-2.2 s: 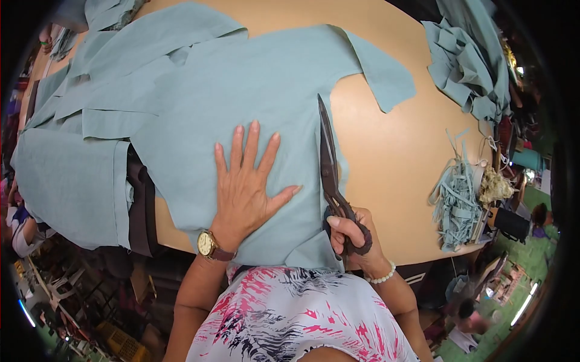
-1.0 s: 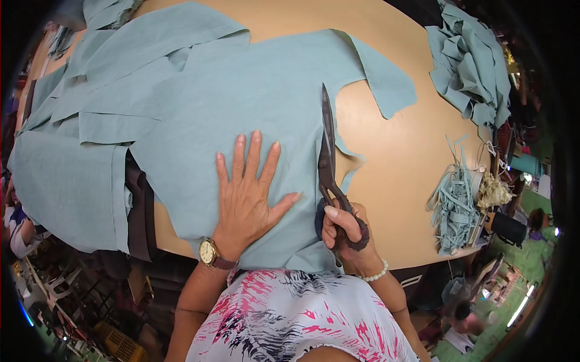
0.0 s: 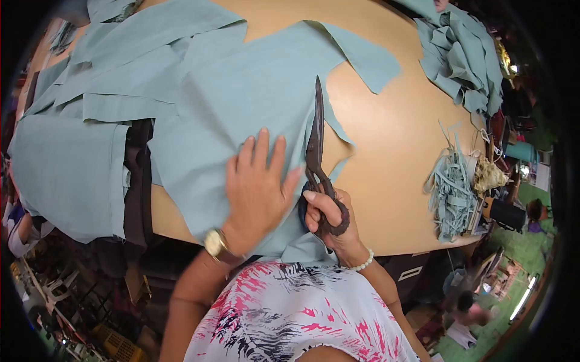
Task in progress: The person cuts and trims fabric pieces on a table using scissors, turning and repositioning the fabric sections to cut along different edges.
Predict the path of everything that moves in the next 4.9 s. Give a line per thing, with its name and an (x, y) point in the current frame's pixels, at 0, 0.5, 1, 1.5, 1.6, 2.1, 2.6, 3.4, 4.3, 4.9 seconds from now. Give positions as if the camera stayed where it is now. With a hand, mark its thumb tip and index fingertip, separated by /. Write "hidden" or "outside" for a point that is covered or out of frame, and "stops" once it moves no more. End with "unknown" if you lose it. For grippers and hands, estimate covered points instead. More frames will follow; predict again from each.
large black tailor's scissors: (314, 165) (328, 178) (334, 225) (334, 225) (334, 225) (330, 230) (324, 229) (318, 235) (310, 232) (306, 232)
light teal fabric garment panel: (254, 136) (258, 160) (264, 186) (271, 212) (271, 213) (270, 218) (267, 222) (265, 226) (262, 232) hidden
left hand: (288, 167)/(279, 138) (299, 114)/(297, 74) unknown
right hand: (309, 194)/(315, 205) (330, 202)/(338, 217) (340, 253)/(347, 259) (338, 253)/(349, 260) (338, 253)/(348, 260) (333, 257)/(342, 265) (326, 257)/(335, 265) (319, 262)/(327, 270) (309, 258)/(317, 266) (302, 257)/(310, 268)

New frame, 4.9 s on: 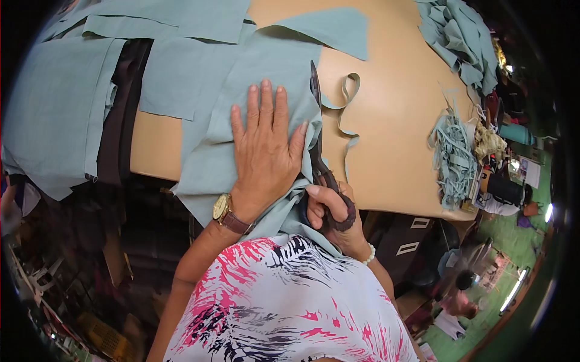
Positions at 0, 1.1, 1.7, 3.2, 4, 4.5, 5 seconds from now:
large black tailor's scissors: (316, 156) (380, 135) (359, 135) (401, 159) (402, 132) (414, 132) (413, 143)
light teal fabric garment panel: hidden (274, 117) (291, 122) (376, 99) (427, 118) (425, 138) (428, 164)
right hand: (312, 187)/(321, 203) (376, 196)/(375, 211) (360, 179)/(363, 195) (411, 228)/(391, 219) (405, 233)/(378, 204) (413, 233)/(383, 204) (406, 239)/(379, 211)

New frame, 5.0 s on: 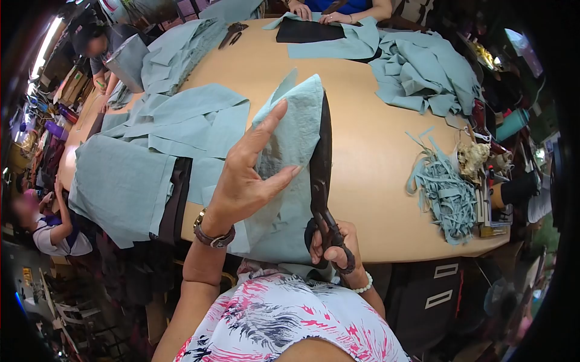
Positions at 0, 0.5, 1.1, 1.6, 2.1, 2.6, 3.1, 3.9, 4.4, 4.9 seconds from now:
large black tailor's scissors: (319, 195) (321, 199) (324, 200) (321, 202) (313, 200) (314, 198) (308, 201) (319, 204) (315, 206) (316, 200)
light teal fabric garment panel: (281, 199) (283, 204) (286, 210) (283, 203) (280, 195) (284, 189) (283, 208) (284, 192) (275, 187) (280, 188)
right hand: (322, 255)/(319, 246) (325, 263)/(320, 251) (315, 255)/(320, 253) (308, 254)/(319, 255) (303, 251)/(315, 252) (308, 241)/(318, 249) (303, 244)/(314, 250) (320, 252)/(322, 254) (327, 257)/(318, 252) (326, 252)/(318, 248)

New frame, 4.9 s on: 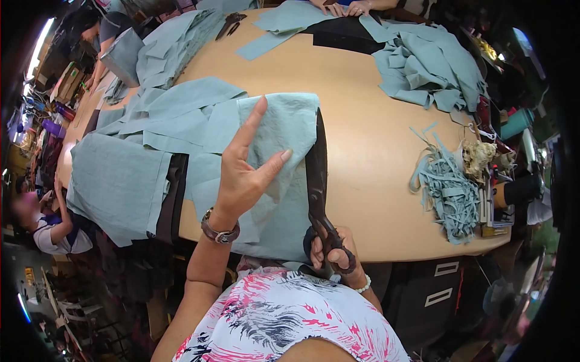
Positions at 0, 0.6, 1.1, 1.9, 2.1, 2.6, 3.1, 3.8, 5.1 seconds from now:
large black tailor's scissors: (317, 201) (312, 199) (306, 198) (311, 208) (313, 210) (309, 201) (312, 194) (314, 194) (321, 205)
light teal fabric garment panel: (279, 190) (274, 192) (271, 196) (269, 189) (261, 187) (267, 191) (272, 195) (273, 196) (279, 184)
left hand: (285, 154)/(263, 101) (280, 155)/(256, 106) (273, 155)/(263, 121) (265, 148)/(253, 110) (259, 146)/(249, 110) (263, 166)/(247, 114) (271, 178)/(255, 123) (272, 179)/(254, 123) (281, 139)/(269, 93)
right hand: (327, 257)/(319, 250) (322, 250)/(314, 249) (317, 243)/(308, 246) (336, 254)/(320, 254) (345, 260)/(321, 258) (334, 258)/(315, 250) (333, 253)/(315, 244) (322, 253)/(318, 248) (312, 255)/(321, 251)

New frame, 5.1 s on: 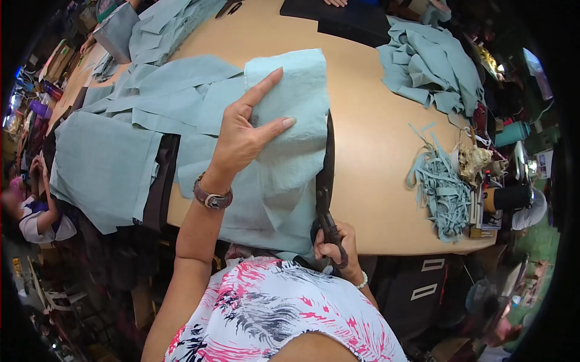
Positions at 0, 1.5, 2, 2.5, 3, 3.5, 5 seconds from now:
large black tailor's scissors: (324, 195) (341, 189) (337, 188) (336, 186) (333, 189) (329, 191) (333, 184)
light teal fabric garment panel: (285, 172) (306, 182) (304, 182) (303, 182) (300, 180) (300, 176) (300, 174)
left hand: (292, 124)/(282, 74) (318, 144)/(314, 85) unknown
right hand: (313, 248)/(320, 243) (358, 254)/(332, 235) (353, 252)/(329, 233) (349, 249)/(329, 232) (332, 245)/(327, 238) (326, 245)/(320, 233) (313, 226)/(319, 225)

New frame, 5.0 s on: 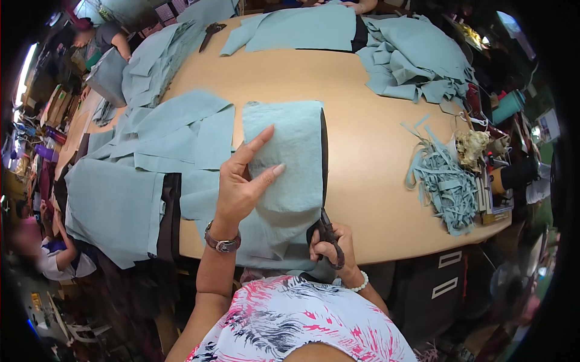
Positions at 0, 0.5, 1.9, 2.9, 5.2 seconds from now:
large black tailor's scissors: (324, 201) (324, 197) (369, 147) stops
light teal fabric garment panel: (285, 199) (287, 205) (272, 231) (311, 222) (206, 101)
left hand: (282, 173)/(269, 128) (281, 180)/(270, 135) (196, 220)/(195, 186) (306, 204)/(309, 164) (207, 43)/(208, 44)
right hand: (309, 245)/(315, 242) (310, 235)/(319, 236) (469, 133)/(466, 133) (454, 140)/(453, 131) (316, 199)/(309, 211)

